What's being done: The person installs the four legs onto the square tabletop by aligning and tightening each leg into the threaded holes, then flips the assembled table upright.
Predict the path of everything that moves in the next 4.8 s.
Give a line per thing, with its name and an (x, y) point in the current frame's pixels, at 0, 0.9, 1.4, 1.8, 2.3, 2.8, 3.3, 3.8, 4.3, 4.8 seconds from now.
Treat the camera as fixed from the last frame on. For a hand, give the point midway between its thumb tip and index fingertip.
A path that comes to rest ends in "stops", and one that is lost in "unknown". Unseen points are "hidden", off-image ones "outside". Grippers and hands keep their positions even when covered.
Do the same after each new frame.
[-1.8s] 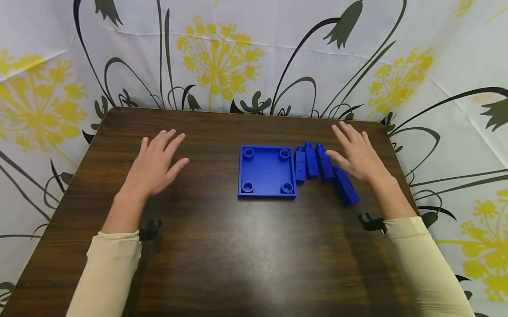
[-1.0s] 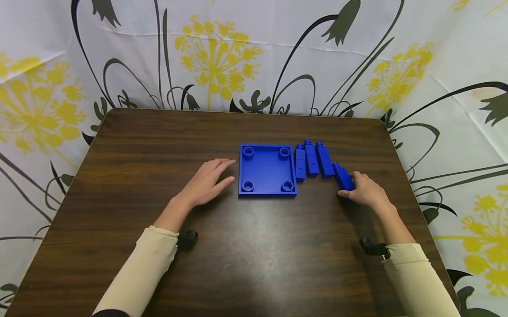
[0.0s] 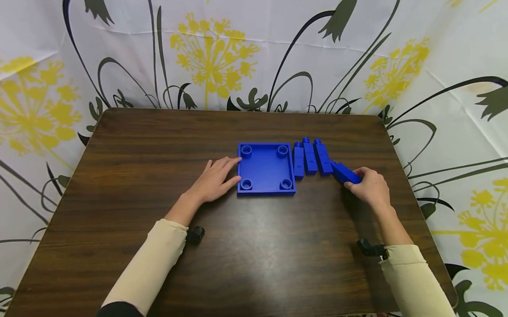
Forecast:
blue square table leg: (347, 174) (338, 145) (282, 142) (263, 135) (253, 135) (249, 135) stops
right hand: (338, 179) (325, 142) (269, 136) (251, 130) (239, 131) (236, 130) (237, 130) (237, 133) (237, 136) (237, 138)

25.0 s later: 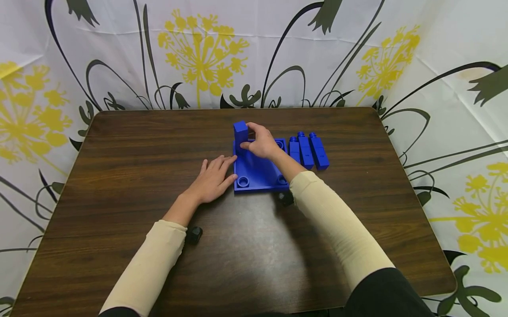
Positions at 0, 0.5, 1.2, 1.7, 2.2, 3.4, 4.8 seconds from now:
blue square table leg: (319, 151) (319, 151) (319, 151) (319, 151) (319, 151) (319, 151) (328, 135)
right hand: (232, 137) (232, 139) (232, 140) (232, 139) (233, 138) (311, 146) (320, 132)

